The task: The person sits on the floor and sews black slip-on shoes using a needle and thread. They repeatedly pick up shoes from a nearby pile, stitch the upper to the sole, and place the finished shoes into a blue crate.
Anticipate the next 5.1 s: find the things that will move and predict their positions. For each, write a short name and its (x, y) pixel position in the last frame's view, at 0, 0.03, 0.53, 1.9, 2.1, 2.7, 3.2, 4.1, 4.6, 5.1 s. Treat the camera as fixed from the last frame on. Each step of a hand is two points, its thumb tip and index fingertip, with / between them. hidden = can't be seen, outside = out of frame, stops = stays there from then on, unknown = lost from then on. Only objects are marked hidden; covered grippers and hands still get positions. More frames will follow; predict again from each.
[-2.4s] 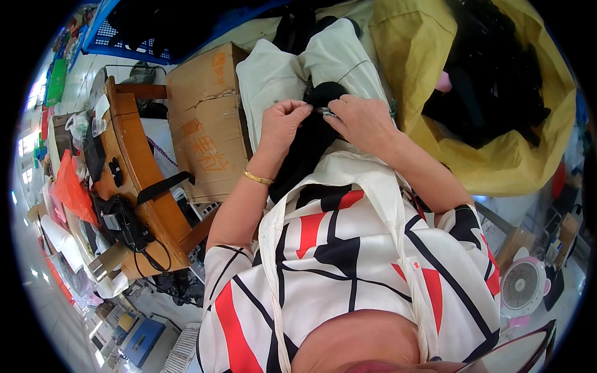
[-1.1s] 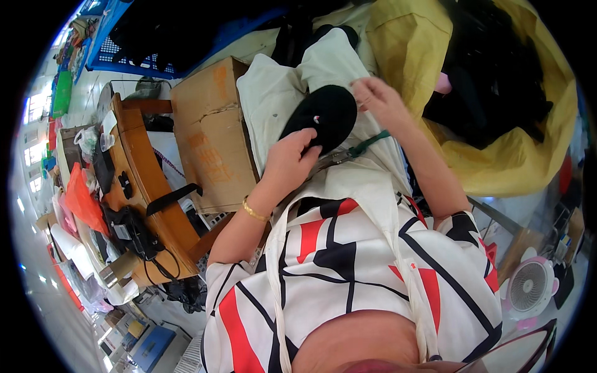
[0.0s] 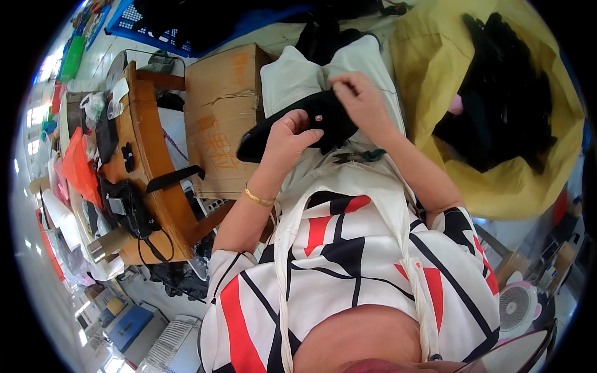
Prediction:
black slip-on shoe with bow: (298, 124) (302, 121) (301, 94) hidden hidden hidden hidden hidden hidden hidden
bunch of black shoes: (325, 39) (325, 39) (325, 39) (325, 39) (325, 39) (325, 39) (325, 39) (345, 62) (336, 20) (209, 102)
sewing needle with black thread: hidden hidden hidden hidden (347, 57) (377, 57) (399, 44) hidden hidden hidden
left hand: (317, 131)/(315, 125) (314, 129)/(313, 124) (298, 89)/(301, 91) unknown
right hand: (338, 88)/(336, 84) (344, 81)/(341, 77) (336, 90)/(336, 95) (349, 63)/(346, 60) (354, 66)/(351, 61) (377, 63)/(375, 62) (396, 49)/(390, 51) (353, 59)/(359, 78) (343, 11)/(348, 23) (207, 92)/(225, 80)

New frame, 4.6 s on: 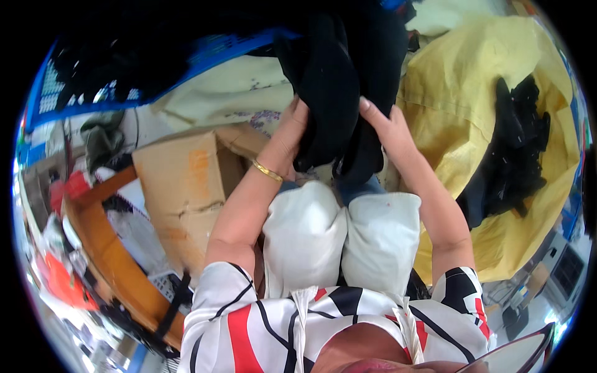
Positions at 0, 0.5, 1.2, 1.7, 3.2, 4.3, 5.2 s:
bunch of black shoes: (340, 98) (178, 232) (188, 225) stops
small black fabric bow: hidden hidden hidden hidden hidden (339, 268) (327, 313)
sewing needle with black thread: hidden hidden hidden (338, 121) hidden (397, 283) hidden
left hand: (306, 89)/(319, 92) (168, 262)/(175, 240) (198, 256)/(172, 257) (247, 248)/(241, 231) (228, 284)/(238, 288) (332, 267)/(333, 264) (326, 319)/(326, 314)
right hand: (359, 102)/(358, 103) (174, 250)/(187, 211) (201, 173)/(207, 163) (340, 144)/(343, 132) (379, 275)/(384, 271) (398, 288)/(398, 283) (336, 314)/(333, 309)

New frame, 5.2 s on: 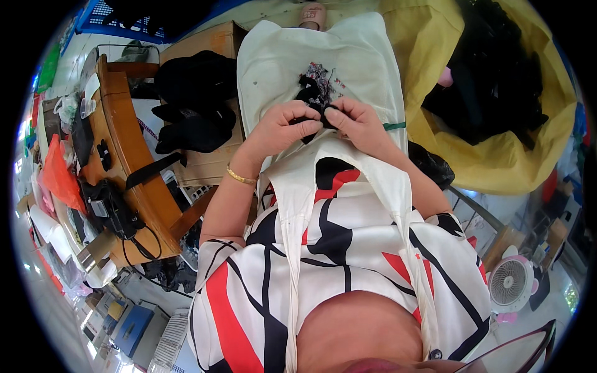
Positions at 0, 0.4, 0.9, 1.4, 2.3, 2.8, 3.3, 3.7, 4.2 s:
small black fabric bow: (319, 118) (324, 115) (322, 124) (324, 139) (323, 147) (326, 154) (327, 156) (328, 156) (322, 127)
sewing needle with black thread: hidden hidden (340, 102) (329, 134) (326, 142) (329, 148) (329, 149) (330, 147) (326, 121)
left hand: (318, 127)/(319, 124) (324, 126)/(329, 122) (316, 131)/(318, 124) (319, 142)/(322, 130) (318, 150)/(321, 138) (324, 157)/(325, 147) (324, 159)/(325, 150) (324, 159)/(326, 150) (318, 134)/(318, 124)
right hand: (328, 113)/(326, 115) (331, 113)/(328, 114) (349, 114)/(342, 111) (349, 137)/(340, 132) (344, 146)/(333, 144) (338, 151)/(333, 150) (342, 153)/(333, 153) (338, 153)/(333, 153) (334, 130)/(331, 118)

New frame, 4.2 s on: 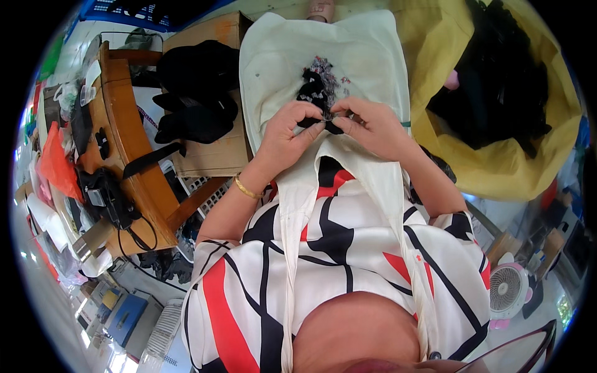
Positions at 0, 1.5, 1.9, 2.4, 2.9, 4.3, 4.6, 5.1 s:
black slip-on shoe: (194, 126) (192, 126) (223, 100) (269, 82) (275, 91) (273, 99) stops
small black fabric bow: (325, 122) (311, 95) (315, 111) (297, 77) (267, 108) (287, 111) stops
sewing needle with black thread: (329, 116) hidden hidden hidden (280, 93) (290, 97) (290, 96) (286, 92)
left hand: (320, 128)/(321, 119) (193, 117)/(189, 138) (210, 108)/(208, 108) (273, 92)/(278, 80) (276, 95)/(282, 91) (281, 98)/(286, 97) (280, 98)/(284, 103) (287, 102)/(292, 99)
right hand: (338, 126)/(335, 113) (330, 97)/(331, 94) (333, 113)/(327, 106) (312, 81)/(309, 84) (287, 109)/(289, 105) (301, 98)/(300, 98) stops

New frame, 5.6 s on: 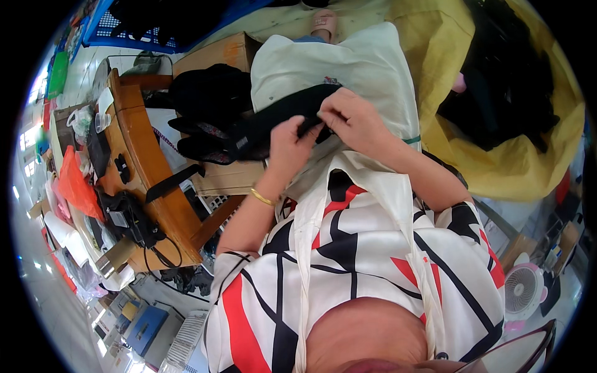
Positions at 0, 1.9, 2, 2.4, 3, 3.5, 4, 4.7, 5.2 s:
black slip-on shoe: (282, 119) (313, 97) (313, 97) (313, 97) (313, 97) (313, 97) (313, 97) (319, 100) (320, 103)
small black fabric bow: (315, 129) (330, 135) (330, 135) (334, 137) (346, 133) (346, 132) (344, 132) (324, 135) (329, 147)
sewing needle with black thread: (318, 115) (333, 128) (333, 128) (336, 131) hidden hidden hidden (331, 119) (343, 124)
left hand: (318, 127)/(312, 126) (320, 127)/(324, 125) (320, 127)/(324, 125) (323, 129)/(326, 124) (338, 131)/(338, 126) (337, 129)/(337, 126) (337, 131)/(338, 130) (328, 134)/(325, 132) (332, 149)/(331, 142)
right hand: (326, 108)/(328, 104) (347, 135)/(341, 131) (347, 135)/(341, 131) (348, 136)/(347, 132) (351, 136)/(347, 134) (352, 135)/(346, 133) (354, 134)/(341, 123) (339, 119)/(338, 117) (345, 113)/(345, 123)

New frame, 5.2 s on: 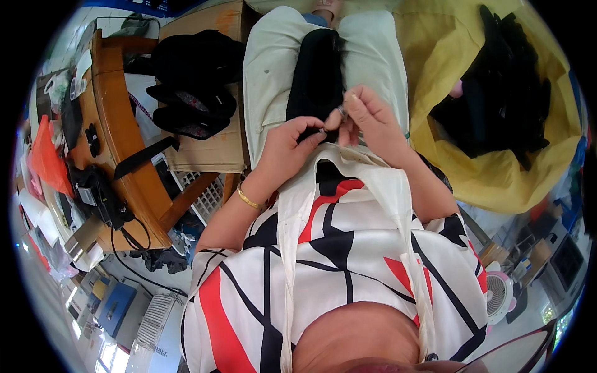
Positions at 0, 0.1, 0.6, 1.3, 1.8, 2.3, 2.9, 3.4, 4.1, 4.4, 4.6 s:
sewing needle with black thread: (342, 111) (362, 116) (367, 106) (323, 120) (315, 120) (301, 117) (326, 85) (319, 125) stops
left hand: (322, 135)/(322, 127) (320, 140)/(320, 131) (307, 139)/(319, 127) (304, 141)/(317, 130) (308, 139)/(317, 129) (307, 137)/(315, 128) (312, 130)/(313, 123) (307, 131)/(308, 124) stops
right hand: (346, 100)/(344, 110) (368, 100)/(363, 111) (378, 105)/(368, 104) (338, 124)/(331, 118) (325, 117)/(326, 113) (305, 110)/(310, 107) (339, 94)/(332, 94) (334, 131)/(327, 125) (328, 140)/(329, 132) (327, 138)/(328, 131) (321, 130)/(326, 123)

